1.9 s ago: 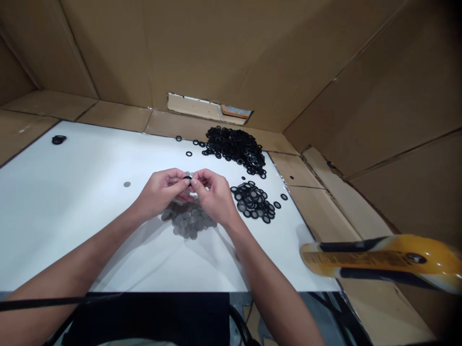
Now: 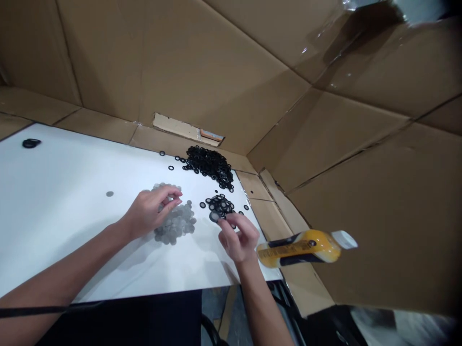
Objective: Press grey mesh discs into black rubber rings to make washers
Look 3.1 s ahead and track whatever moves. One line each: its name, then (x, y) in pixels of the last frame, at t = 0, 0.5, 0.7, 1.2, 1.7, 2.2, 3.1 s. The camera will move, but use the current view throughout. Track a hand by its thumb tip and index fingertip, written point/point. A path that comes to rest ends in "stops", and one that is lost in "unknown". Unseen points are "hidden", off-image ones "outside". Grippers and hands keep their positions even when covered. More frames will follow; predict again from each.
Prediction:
black rubber ring: hidden hidden hidden hidden (179, 186) (169, 186) (158, 180)
black rubber washer with mesh: hidden hidden hidden hidden (189, 209) (187, 210) (221, 196)
left hand: (178, 202)/(180, 198) (175, 199)/(176, 195) (175, 199)/(176, 195) (171, 194)/(172, 191) (171, 191)/(173, 187) (167, 184)/(165, 187) (157, 178)/(159, 176)
right hand: (224, 222)/(212, 224) (230, 205)/(224, 202) (226, 201)/(224, 202) (210, 177)/(214, 173) (183, 187)/(181, 186) (184, 209)/(187, 206) (215, 196)/(212, 194)

